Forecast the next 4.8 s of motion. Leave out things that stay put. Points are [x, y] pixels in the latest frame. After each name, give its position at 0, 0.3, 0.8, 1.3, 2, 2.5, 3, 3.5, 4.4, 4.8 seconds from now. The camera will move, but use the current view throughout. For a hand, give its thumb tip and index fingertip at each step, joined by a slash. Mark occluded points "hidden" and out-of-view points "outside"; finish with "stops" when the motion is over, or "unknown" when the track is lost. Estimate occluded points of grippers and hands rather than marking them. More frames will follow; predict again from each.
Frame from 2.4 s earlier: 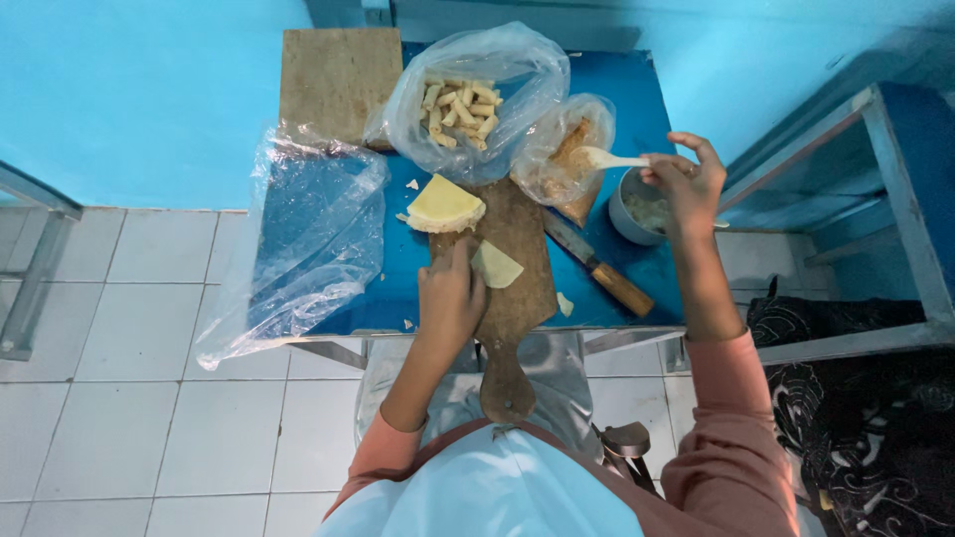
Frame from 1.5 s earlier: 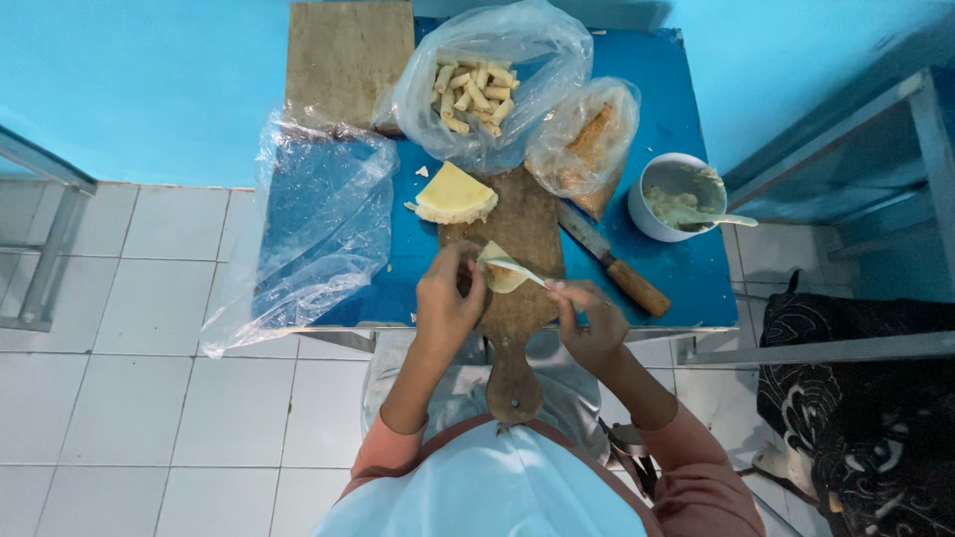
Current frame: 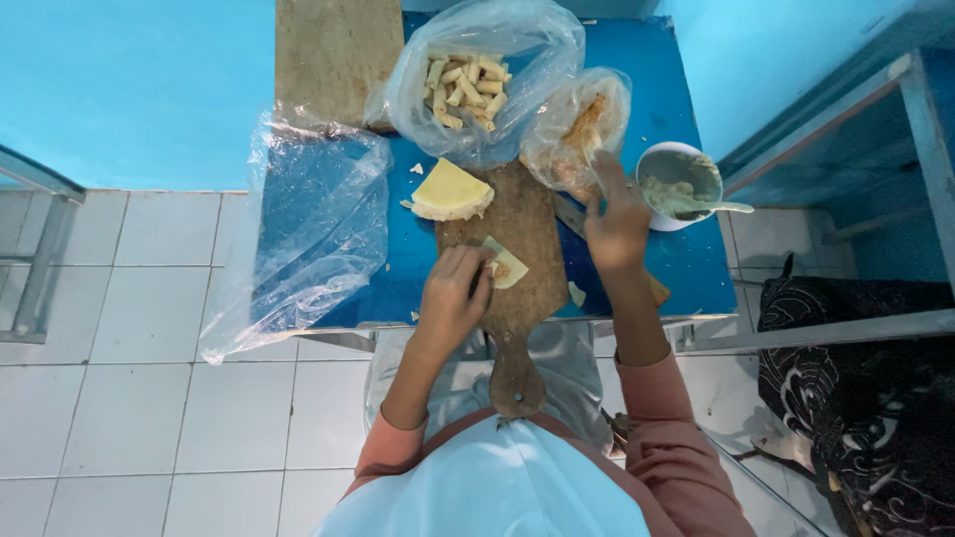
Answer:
pastry wrapper with filling: [504, 265] [504, 265] [505, 265] [502, 261] [496, 255] [496, 258] [494, 255] [493, 253] stops
left hand: [489, 270]/[490, 257] [489, 271]/[489, 255] [490, 272]/[489, 255] [492, 273]/[492, 265] [491, 277]/[491, 266] [494, 293]/[490, 270] [485, 276]/[488, 266] [486, 268]/[488, 260] [479, 260]/[480, 255] [481, 259]/[475, 252]
right hand: [598, 195]/[599, 156] [619, 167]/[617, 116] [520, 276]/[532, 233] [521, 266]/[527, 222] [506, 287]/[505, 243] [508, 269]/[504, 239] [504, 269]/[496, 229] [499, 276]/[492, 233] [499, 256]/[482, 217] [499, 253]/[482, 218]

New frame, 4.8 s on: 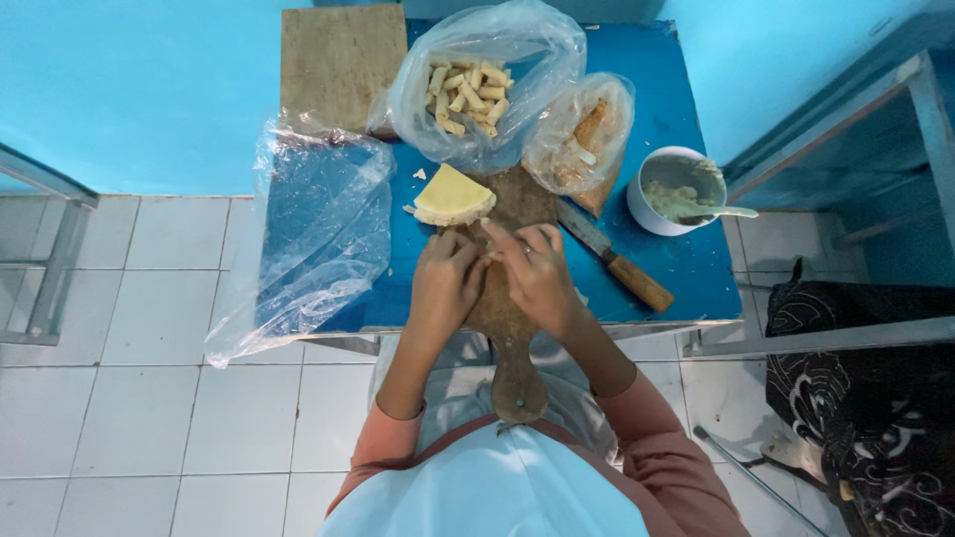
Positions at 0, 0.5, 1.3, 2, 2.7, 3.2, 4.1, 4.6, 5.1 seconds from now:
thin stack of yellow pastry wrappers: hidden hidden hidden hidden [466, 169] [460, 271] [469, 298] [443, 304] [443, 304]
triangular pastry wrapper: hidden hidden hidden hidden hidden hidden [540, 270] [534, 303] [524, 212]
left hand: [484, 263]/[478, 257] [469, 251]/[463, 229] [447, 257]/[423, 228] [460, 253]/[454, 232] [482, 248]/[452, 213] [497, 275]/[483, 258] [468, 277]/[465, 274] [527, 289]/[539, 255] [495, 237]/[503, 224]
right hand: [502, 257]/[486, 222] [500, 241]/[491, 196] [529, 144]/[534, 67] [465, 190]/[441, 148] [493, 148]/[498, 104] [503, 282]/[511, 250] [571, 255]/[571, 227] [555, 312]/[537, 239] [550, 225]/[536, 198]

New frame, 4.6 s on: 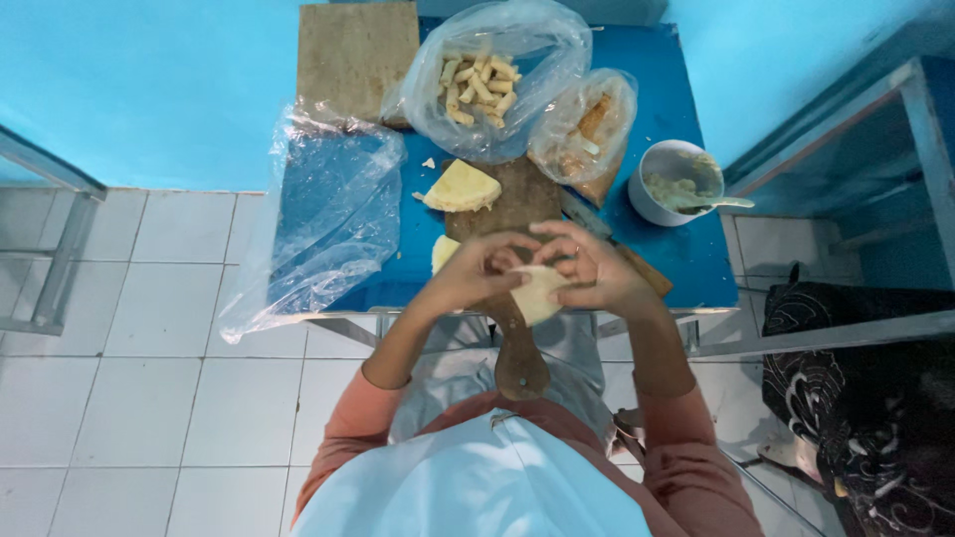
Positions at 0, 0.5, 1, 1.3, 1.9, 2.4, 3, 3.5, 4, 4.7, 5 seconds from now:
thin stack of yellow pastry wrappers: [445, 255] [445, 255] [463, 273] [461, 268] [460, 270] [462, 271] [456, 276] [461, 272] [457, 289] [461, 284] [462, 271]
triangular pastry wrapper: [537, 292] [529, 205] stops
triangular pastry wrapper: hidden hidden hidden hidden hidden hidden [455, 273] [513, 222] [534, 225] stops
left hand: [530, 281]/[542, 248] [499, 232]/[507, 219] [454, 263]/[450, 242] [454, 312]/[454, 280] [449, 297]/[450, 288] [450, 297]/[452, 291] [465, 299]/[449, 261] [471, 280]/[447, 223] [511, 225]/[504, 220] [475, 268]/[478, 252] [451, 307]/[452, 291]
right hand: [557, 303]/[540, 232] [553, 220]/[540, 193] [534, 239]/[534, 207] [500, 252]/[498, 219] [481, 310]/[470, 282] [474, 304]/[467, 278] [475, 272]/[465, 234] [540, 201]/[548, 164] [549, 220]/[553, 183] [576, 259]/[548, 226] [522, 296]/[491, 265]

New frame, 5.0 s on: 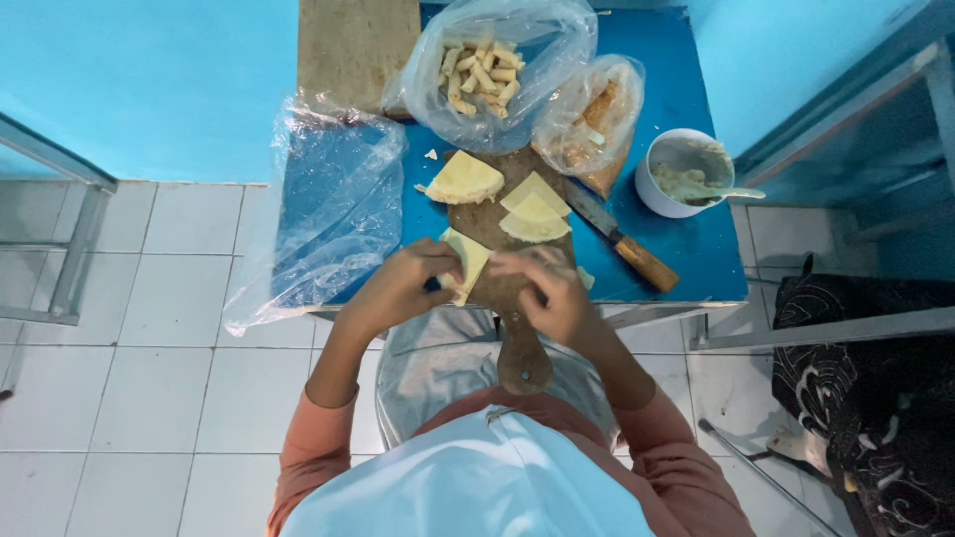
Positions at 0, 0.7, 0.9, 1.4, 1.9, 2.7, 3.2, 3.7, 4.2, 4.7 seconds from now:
triangular pastry wrapper: hidden [461, 247] [466, 238] [516, 226] [545, 268] [538, 277] [538, 286] [534, 283] [539, 262] [562, 279]
triangular pastry wrapper: hidden hidden hidden hidden hidden hidden hidden hidden [519, 275] [459, 261]
left hand: [455, 299]/[456, 283] [446, 237]/[448, 235] [463, 224]/[461, 219] [494, 239]/[492, 228] [497, 270]/[504, 272] [530, 289]/[528, 277] [539, 300]/[529, 288] [511, 285]/[514, 278] [495, 273]/[503, 275] [467, 251]/[447, 224]
right hand: [526, 289]/[495, 258] [492, 275]/[486, 248] [473, 253]/[488, 199] [536, 235]/[546, 173] [573, 275]/[588, 247] [546, 285]/[567, 246] [545, 289]/[567, 247] [555, 280]/[569, 246] [545, 273]/[568, 228] [568, 282]/[581, 237]

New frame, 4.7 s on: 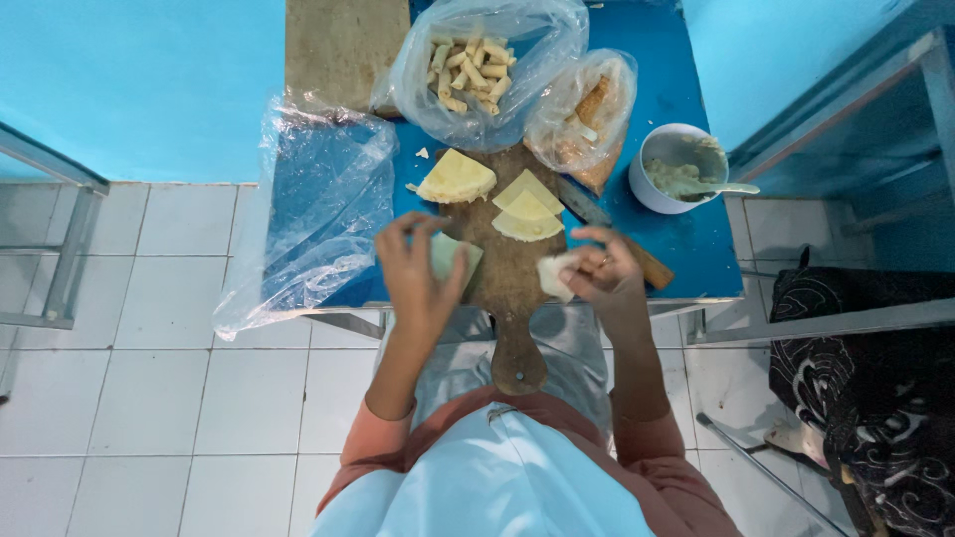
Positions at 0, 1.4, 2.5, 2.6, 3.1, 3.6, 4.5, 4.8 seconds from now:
thin stack of yellow pastry wrappers: hidden [457, 269] [460, 272] [459, 273] [442, 256] [442, 256] [457, 270] [459, 273]
triangular pastry wrapper: [558, 276] [530, 242] [526, 232] stops
triangular pastry wrapper: [454, 260] [458, 265] [459, 266] [460, 266] [510, 278] [525, 243] stops
left hand: [461, 249]/[441, 223] [447, 259]/[443, 227] [462, 250]/[463, 238] [458, 247]/[457, 237] [499, 269]/[491, 257] [505, 243]/[501, 223] [460, 281]/[451, 252] [451, 249]/[446, 244]
right hand: [564, 279]/[576, 234] [578, 263]/[554, 235] [528, 282]/[506, 245] [527, 270]/[512, 243] [522, 289]/[529, 235] [533, 250]/[554, 192] [506, 276]/[509, 248] [487, 287]/[491, 247]

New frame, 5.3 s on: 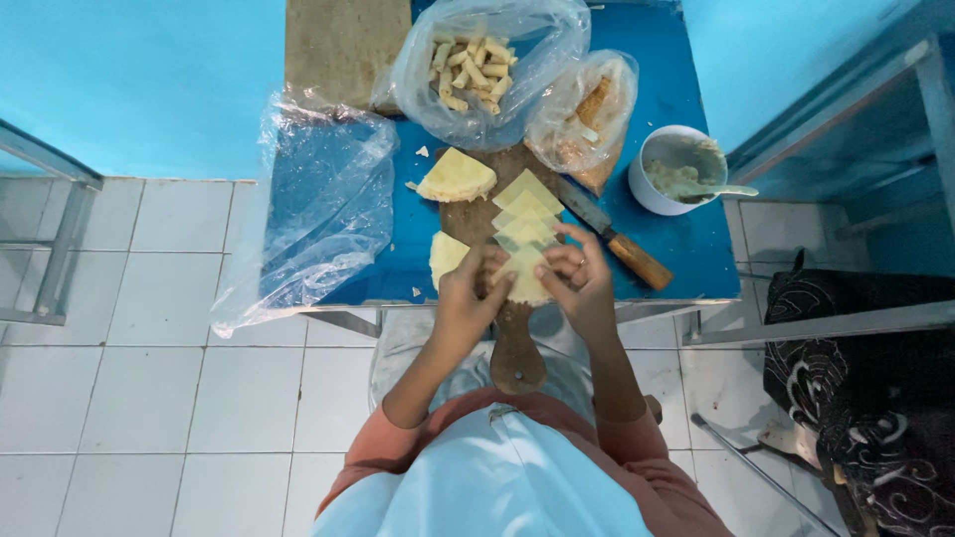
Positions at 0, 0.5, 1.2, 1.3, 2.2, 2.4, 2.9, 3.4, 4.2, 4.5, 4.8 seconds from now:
left hand: [508, 278]/[500, 258] [494, 278]/[489, 258] [529, 307]/[529, 278] [529, 307]/[528, 279] [458, 303]/[454, 281] [447, 304]/[448, 283] [453, 277]/[453, 271] [450, 264]/[449, 257] [449, 272]/[450, 263] [453, 264]/[456, 254] [454, 248]/[456, 241]
right hand: [537, 271]/[557, 226] [534, 273]/[555, 228] [544, 275]/[560, 227] [544, 275]/[562, 229] [530, 279]/[537, 245] [493, 299]/[491, 265] [473, 314]/[458, 280] [466, 317]/[454, 284] [474, 309]/[464, 273] [475, 297]/[457, 266] [474, 281]/[457, 252]

